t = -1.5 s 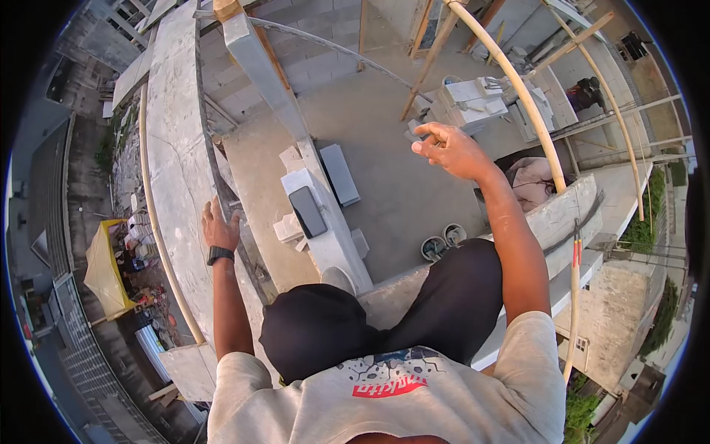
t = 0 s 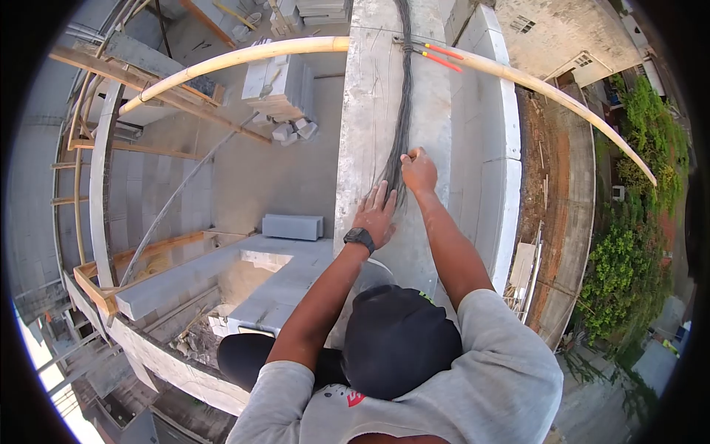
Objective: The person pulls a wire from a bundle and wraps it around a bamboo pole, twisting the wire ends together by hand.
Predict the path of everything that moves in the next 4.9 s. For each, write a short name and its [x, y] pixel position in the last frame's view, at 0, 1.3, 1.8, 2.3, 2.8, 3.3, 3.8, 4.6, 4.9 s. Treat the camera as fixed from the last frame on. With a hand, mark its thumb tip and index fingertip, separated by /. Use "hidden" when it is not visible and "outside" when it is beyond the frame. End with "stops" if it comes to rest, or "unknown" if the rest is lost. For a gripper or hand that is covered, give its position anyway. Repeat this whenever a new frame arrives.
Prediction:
thin dark tie wire: [406, 159] [448, 198] [440, 167] [427, 122] [403, 57] [174, 293] [173, 300] [179, 289] [185, 287]
left hand: [394, 227]/[395, 191] [405, 229]/[395, 190] [408, 217]/[398, 185] [406, 227]/[397, 188] [278, 200]/[236, 156] [182, 305]/[151, 294] [175, 310]/[177, 301] [180, 300]/[178, 291] [189, 294]/[187, 284]
right hand: [403, 156]/[410, 157] [440, 256]/[440, 258] [517, 333]/[523, 329] [665, 304]/[665, 304] [478, 24]/[472, 23] [178, 294]/[186, 289] [181, 302]/[174, 294] [184, 291]/[186, 283] [190, 295]/[197, 289]

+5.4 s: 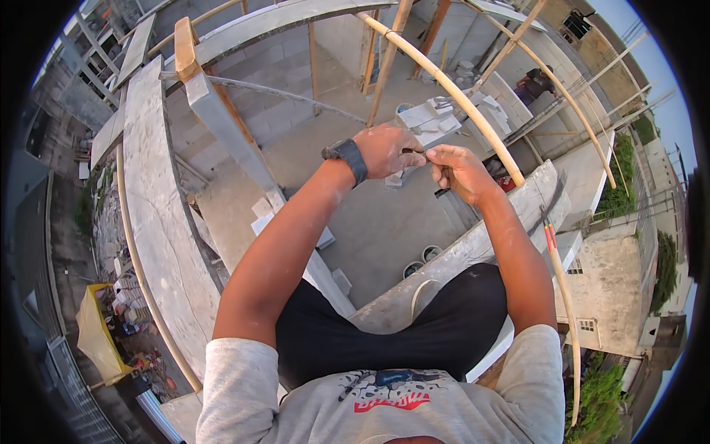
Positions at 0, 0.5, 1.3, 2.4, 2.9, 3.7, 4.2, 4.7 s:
thin dark tie wire: [423, 153] [423, 156] [415, 134] [410, 144] [415, 147] [416, 145] [409, 137] [408, 140]
left hand: [417, 161]/[414, 153] [416, 161]/[412, 156] [400, 134]/[401, 130] [396, 143]/[397, 139] [406, 147]/[407, 142] [402, 147]/[400, 143] [398, 140]/[397, 136] [396, 140]/[396, 137]
right hand: [432, 152]/[428, 161] [434, 152]/[430, 160] [424, 145]/[421, 136] [418, 150]/[419, 151] [422, 150]/[421, 153] [425, 149]/[422, 142] [420, 150]/[417, 133] [422, 152]/[419, 142]

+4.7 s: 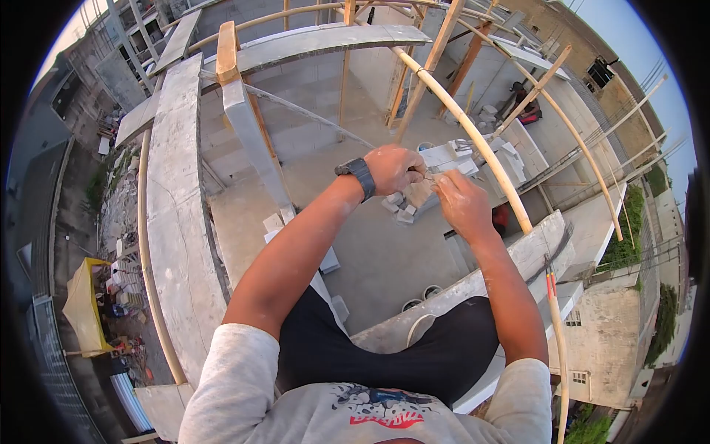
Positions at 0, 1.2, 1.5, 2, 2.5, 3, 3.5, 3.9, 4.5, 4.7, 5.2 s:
thin dark tie wire: [428, 178] [442, 179] [445, 173] [445, 173] [445, 172] [441, 171] [437, 171] [434, 173] [431, 183] stops
left hand: [417, 177]/[417, 174] [432, 179]/[433, 176] [429, 172]/[432, 169] [427, 170]/[431, 166] [431, 168]/[435, 164] [425, 167]/[430, 162] [426, 171]/[426, 168] [425, 171]/[426, 168] [419, 182]/[424, 181] [418, 183]/[421, 181] [428, 181]/[414, 184]
right hand: [439, 190]/[438, 181] [449, 176]/[443, 189] [449, 181]/[456, 178] [453, 174]/[454, 180] [454, 177]/[450, 186] [452, 177]/[455, 185] [449, 179]/[456, 180] [444, 183]/[449, 184] [439, 195]/[437, 193] stops

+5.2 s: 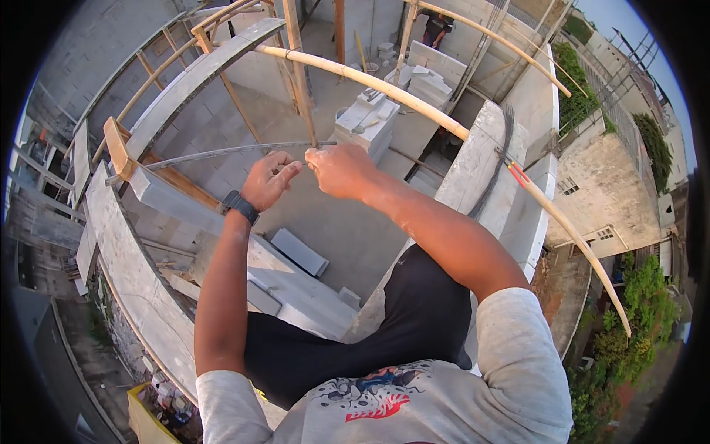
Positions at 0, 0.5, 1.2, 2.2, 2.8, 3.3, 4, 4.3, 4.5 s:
thin dark tie wire: [305, 164] [300, 163] [315, 175] [302, 160] [293, 155] [284, 156] [285, 163] [268, 175] [271, 161]
left hand: [300, 164]/[294, 172] [301, 152]/[290, 168] [303, 154]/[296, 164] [281, 150]/[281, 161] [260, 146]/[259, 160] [250, 142]/[247, 160] [224, 151]/[224, 169] [204, 153]/[206, 169] [199, 151]/[201, 168]
right hand: [322, 168]/[319, 166] [308, 176]/[310, 173] [322, 189]/[330, 185] [318, 172]/[326, 179] [319, 157]/[320, 168] [315, 155]/[317, 172] [334, 154]/[344, 156] [335, 209]/[341, 209] [348, 137]/[352, 140]

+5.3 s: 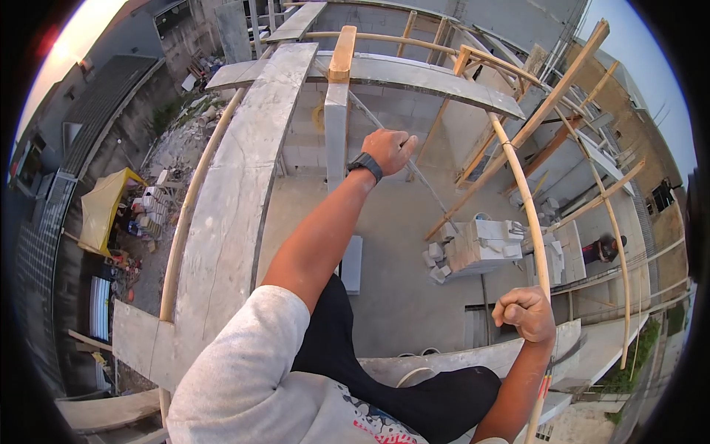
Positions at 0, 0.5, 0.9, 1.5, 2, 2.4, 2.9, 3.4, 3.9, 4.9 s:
thin dark tie wire: [453, 230] [458, 214] [428, 223] [422, 209] [446, 206] [422, 233] [445, 213] [447, 223] [456, 221] [450, 215]
left hand: [416, 139]/[399, 151] [409, 140]/[395, 150] [399, 134]/[387, 145] [378, 127]/[368, 140] [397, 136]/[382, 148] [395, 146]/[381, 156] [395, 146]/[383, 155] [397, 148]/[384, 156] [403, 167]/[389, 167] [400, 163]/[389, 156]
right hand: [510, 306]/[498, 311] [507, 262]/[515, 253] [462, 297]/[455, 303] [473, 273]/[465, 279] [503, 259]/[498, 262] [461, 299]/[460, 297] [500, 268]/[499, 263] [512, 270]/[503, 271] [513, 267]/[511, 263] [507, 267]/[498, 269]

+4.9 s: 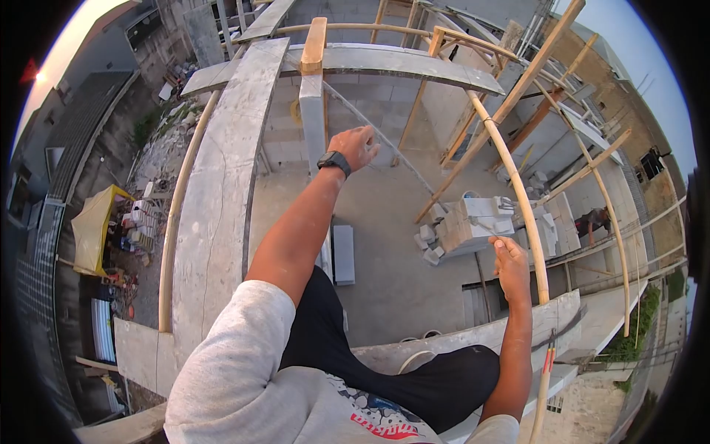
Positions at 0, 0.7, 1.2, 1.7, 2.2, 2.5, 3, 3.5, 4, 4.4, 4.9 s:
thin dark tie wire: [433, 194] [414, 208] [409, 207] [431, 187] [435, 183] [431, 179] [436, 177] [428, 175] [429, 175] [407, 176] [432, 179]
left hand: [377, 147]/[365, 141] [365, 135]/[354, 139] [351, 141]/[340, 144] [363, 151]/[348, 166] [373, 133]/[361, 138] [373, 125]/[361, 130] [370, 108]/[369, 109] [368, 107]/[359, 107] [365, 110]/[358, 105] [356, 102]/[347, 95] [373, 120]/[366, 114]
right hand: [496, 242]/[487, 245] [465, 275]/[460, 276] [468, 266]/[461, 265] [501, 240]/[497, 233] [500, 242]/[499, 237] [494, 244]/[491, 234] [491, 235]/[495, 235] [482, 238]/[486, 238] [482, 236]/[484, 235] [455, 256]/[457, 257] [492, 240]/[493, 241]

